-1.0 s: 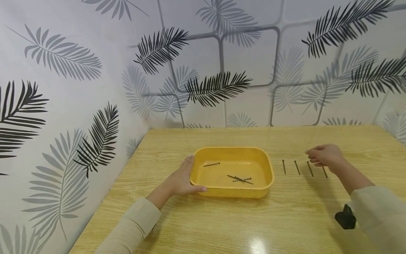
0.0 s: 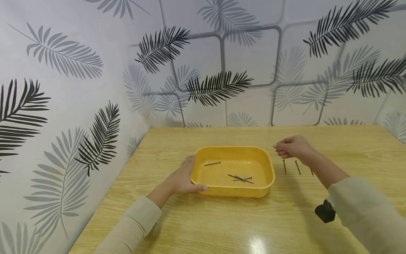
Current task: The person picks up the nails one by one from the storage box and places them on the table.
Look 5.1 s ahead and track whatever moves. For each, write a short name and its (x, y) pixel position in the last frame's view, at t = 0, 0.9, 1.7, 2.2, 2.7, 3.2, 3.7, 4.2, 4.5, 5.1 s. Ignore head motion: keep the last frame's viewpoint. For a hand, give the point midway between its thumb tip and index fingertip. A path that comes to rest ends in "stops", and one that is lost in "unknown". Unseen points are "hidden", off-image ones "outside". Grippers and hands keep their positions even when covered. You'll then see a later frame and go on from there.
dark metal nail: (245, 180) (245, 180) (239, 179) (239, 182) (238, 180) (240, 172) (241, 165) (244, 161) (246, 160) (259, 153)
right hand: (269, 145) (242, 159) (237, 175) (235, 179) (237, 177) (236, 168) (237, 161) (239, 157) (242, 154) (253, 149)

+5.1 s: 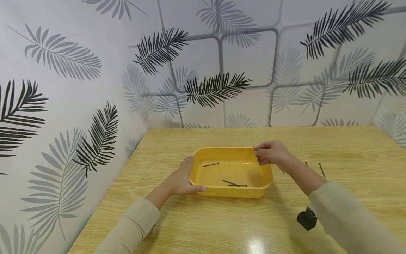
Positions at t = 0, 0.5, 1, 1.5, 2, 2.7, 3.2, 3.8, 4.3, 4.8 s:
dark metal nail: (257, 154) (275, 156) (283, 167) (286, 181) (288, 188) stops
right hand: (251, 150) (267, 152) (274, 162) (278, 173) (282, 180) (284, 184) (284, 184) (281, 175) (265, 160) (248, 157)

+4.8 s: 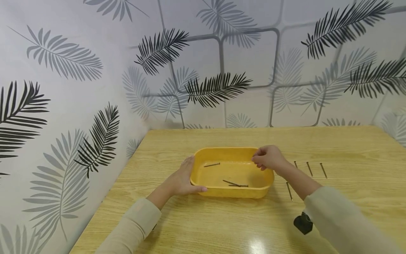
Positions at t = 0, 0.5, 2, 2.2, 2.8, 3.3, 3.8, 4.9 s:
dark metal nail: (239, 186) (239, 186) (236, 177) (237, 177) (247, 180) (247, 181) (249, 178) (245, 166)
right hand: (249, 157) (237, 175) (240, 171) (242, 172) (246, 166) (247, 169) (246, 168) (240, 156)

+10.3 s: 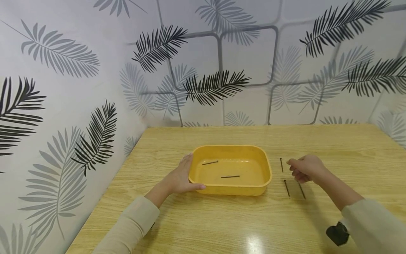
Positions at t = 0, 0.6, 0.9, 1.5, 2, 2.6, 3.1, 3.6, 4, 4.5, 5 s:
dark metal nail: (230, 176) (230, 176) (230, 176) (230, 176) (230, 176) (231, 175) (239, 179) (241, 176) (240, 170) (240, 163) (242, 159)
right hand: (282, 164) (263, 154) (252, 155) (237, 163) (233, 172) (235, 171) (239, 168) (242, 169) (240, 167) (238, 157) (239, 153)

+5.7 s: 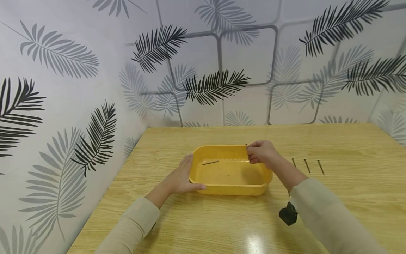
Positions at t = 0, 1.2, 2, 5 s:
dark metal nail: (248, 153) (276, 155) (294, 162) hidden
right hand: (244, 149) (268, 150) (285, 155) unknown

